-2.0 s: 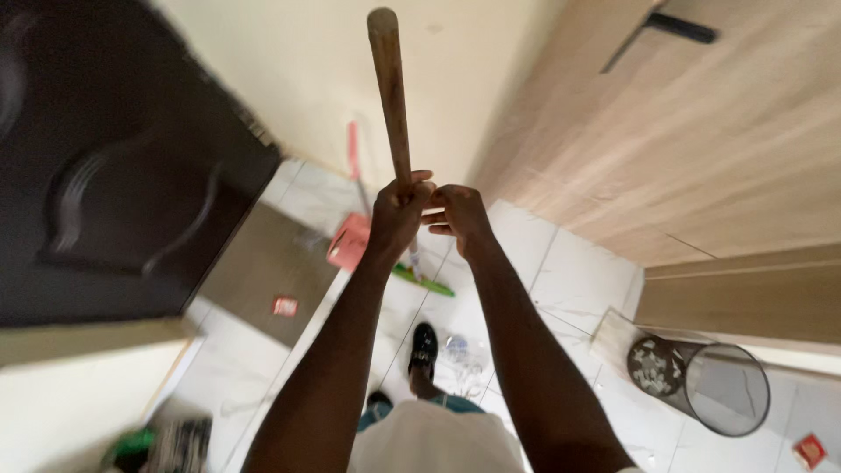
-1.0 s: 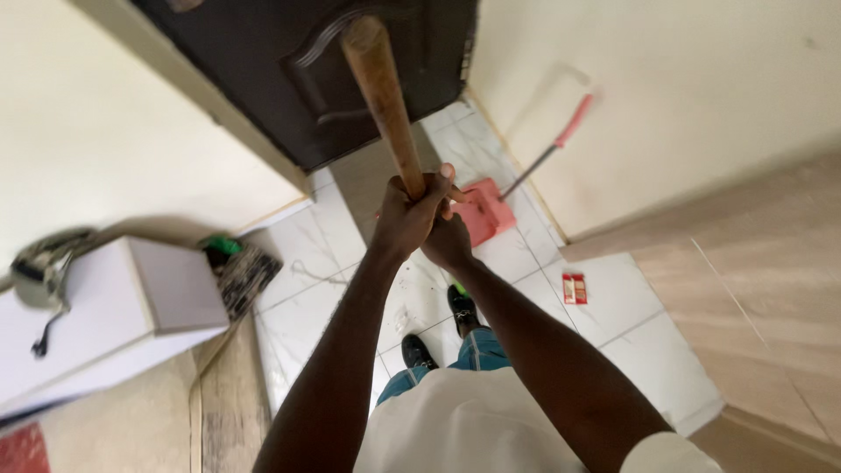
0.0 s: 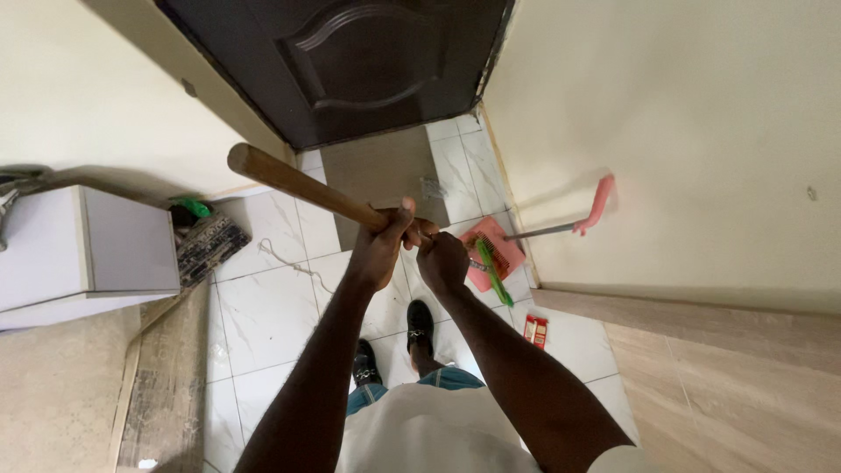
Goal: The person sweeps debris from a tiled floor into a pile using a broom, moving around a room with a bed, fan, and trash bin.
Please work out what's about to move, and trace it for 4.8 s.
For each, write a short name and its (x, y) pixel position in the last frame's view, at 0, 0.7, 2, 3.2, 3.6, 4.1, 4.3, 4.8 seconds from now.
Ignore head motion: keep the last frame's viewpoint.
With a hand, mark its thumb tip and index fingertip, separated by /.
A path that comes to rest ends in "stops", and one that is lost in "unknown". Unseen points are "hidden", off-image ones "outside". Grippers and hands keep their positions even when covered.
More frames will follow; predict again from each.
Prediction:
green broom with wooden handle: (410, 233) (354, 270) (385, 266) (376, 338) (381, 370) (397, 373) (407, 355) (374, 407)
left hand: (409, 203)/(414, 236) (368, 272)/(364, 290) (411, 223)/(401, 272) (393, 380)/(386, 408) (400, 407)/(392, 451) (424, 414)/(400, 461) (425, 390)/(417, 436) (396, 432)/outside
right hand: (426, 236)/(432, 244) (353, 258)/(360, 253) (352, 260)/(376, 261) (367, 312)/(382, 304) (374, 356)/(392, 346) (376, 342)/(408, 336) (390, 337)/(414, 329) (362, 394)/(389, 378)

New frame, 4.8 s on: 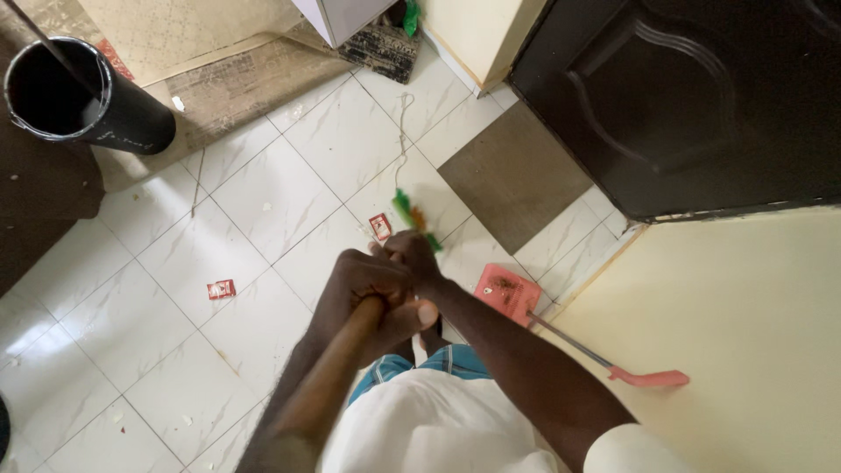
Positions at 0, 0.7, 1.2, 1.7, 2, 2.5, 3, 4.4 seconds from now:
green broom with wooden handle: (392, 263) (367, 274) (350, 230) (279, 254) (310, 251) (275, 267) (296, 217) (433, 62)
left hand: (434, 292)/(385, 312) (390, 304)/(342, 320) (336, 263)/(297, 283) (283, 272)/(235, 296) (276, 275)/(230, 298) (256, 273)/(215, 307) (244, 234)/(210, 271) outside/(448, 21)
right hand: (372, 247)/(396, 265) (367, 275)/(375, 275) (356, 219)/(377, 224) (283, 252)/(308, 261) (326, 237)/(343, 254) (282, 267)/(300, 281) (312, 205)/(331, 219) (406, 102)/(423, 115)

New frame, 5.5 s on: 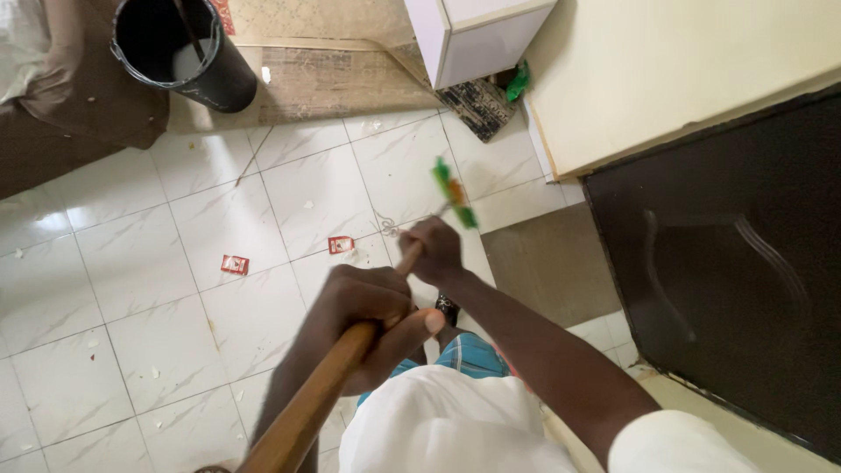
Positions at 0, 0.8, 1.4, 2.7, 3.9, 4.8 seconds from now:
green broom with wooden handle: (409, 259) (370, 292) (322, 296) (240, 263) (338, 157) (226, 229)
left hand: (431, 309)/(391, 315) (365, 352)/(312, 359) (335, 353)/(286, 381) (176, 308)/(173, 354) (289, 126)/(293, 152) (154, 199)/(163, 247)
right hand: (402, 237)/(413, 253) (374, 264)/(388, 286) (325, 278)/(345, 292) (268, 243)/(288, 249) (363, 164)/(376, 163) (262, 242)/(281, 235)

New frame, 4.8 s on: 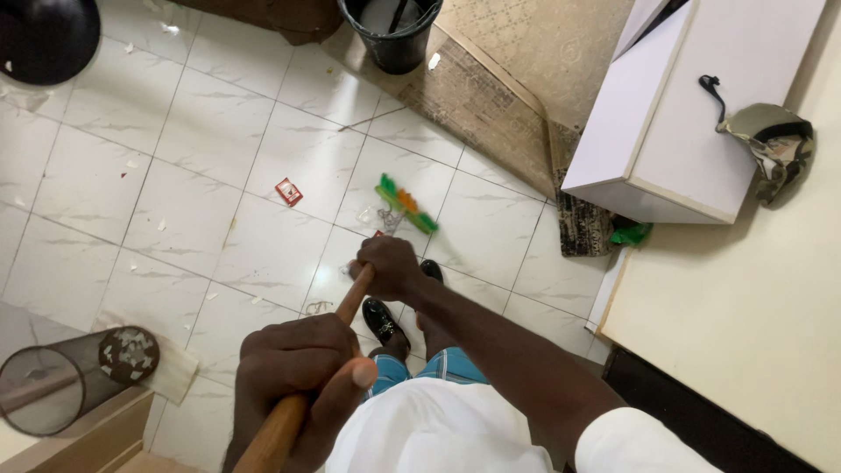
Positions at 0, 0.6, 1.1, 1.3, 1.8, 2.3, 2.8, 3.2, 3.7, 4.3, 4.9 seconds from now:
green broom with wooden handle: (357, 289) (345, 318) (270, 393) (317, 397) (247, 433) (326, 409) (252, 416) (287, 416) (228, 439) (224, 437) outside
left hand: (372, 356)/(344, 392) (323, 390)/(307, 425) outside outside outside outside outside outside outside outside outside
right hand: (356, 269)/(375, 275) (358, 286)/(373, 292) (308, 335)/(324, 340) (354, 342)/(363, 348) (277, 374)/(289, 382) (355, 357)/(364, 365) (281, 348)/(291, 355) (312, 357)/(326, 367) (263, 367)/(279, 373) (261, 377)/(280, 382) outside/(116, 471)

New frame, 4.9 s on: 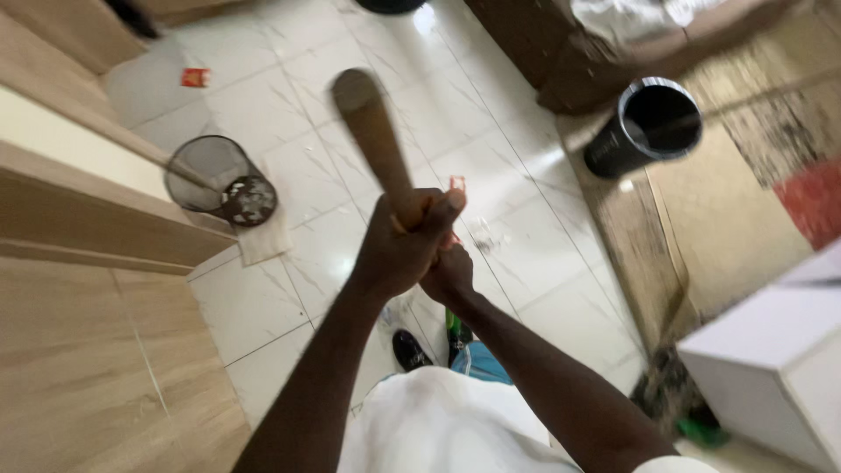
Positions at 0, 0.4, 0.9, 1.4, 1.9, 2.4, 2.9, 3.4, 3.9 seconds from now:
green broom with wooden handle: (423, 236) (410, 204) (411, 285) (375, 342) (395, 297) (422, 334) (398, 303) (390, 300) (403, 250)
left hand: (458, 198)/(442, 239) (461, 170)/(448, 138) (486, 204)/(471, 173) (413, 302)/(395, 290) (457, 250)/(443, 218) (425, 293)/(403, 273) (410, 264)/(389, 241) (412, 259)/(396, 224) (430, 220)/(409, 185)
right hand: (410, 243)/(414, 248) (350, 260)/(351, 263) (398, 304)/(395, 303) (372, 359)/(364, 353) (395, 294)/(395, 294) (429, 332)/(429, 335) (404, 308)/(406, 311) (387, 309)/(388, 308) (401, 261)/(407, 267)

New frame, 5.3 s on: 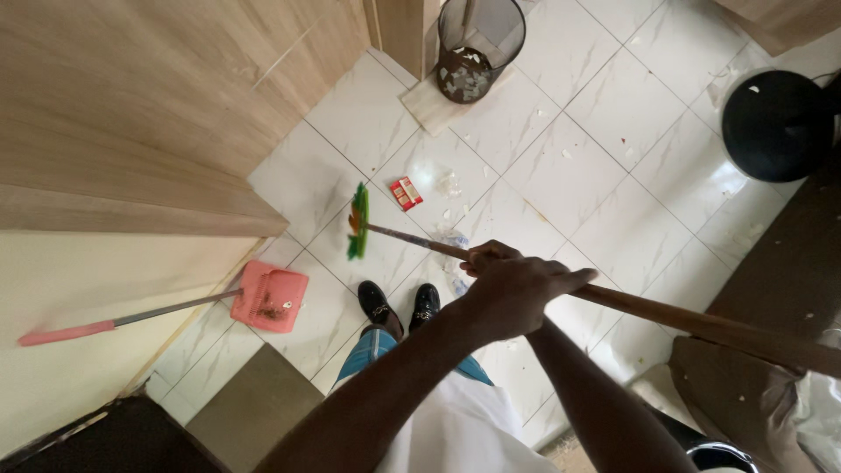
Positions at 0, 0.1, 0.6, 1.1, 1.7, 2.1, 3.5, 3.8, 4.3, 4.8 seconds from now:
green broom with wooden handle: (499, 265) (495, 260) (533, 247) (387, 169) (405, 169) (439, 154) (537, 149) (559, 140) (587, 144) (619, 154)
left hand: (538, 302)/(596, 270) (521, 295)/(569, 266) (574, 298)/(632, 278) (388, 172)/(402, 158) (406, 179)/(416, 160) (436, 157)/(447, 133) (564, 156)/(571, 146) (585, 126)/(595, 112) (624, 131)/(636, 119) (650, 123)/(656, 115)
right hand: (474, 256)/(467, 254) (463, 252)/(458, 250) (521, 237)/(516, 239) (378, 167)/(387, 167) (413, 178)/(422, 181) (469, 157)/(479, 166) (525, 153)/(524, 163) (539, 162)/(542, 167) (546, 168)/(556, 156) (564, 175)/(573, 168)

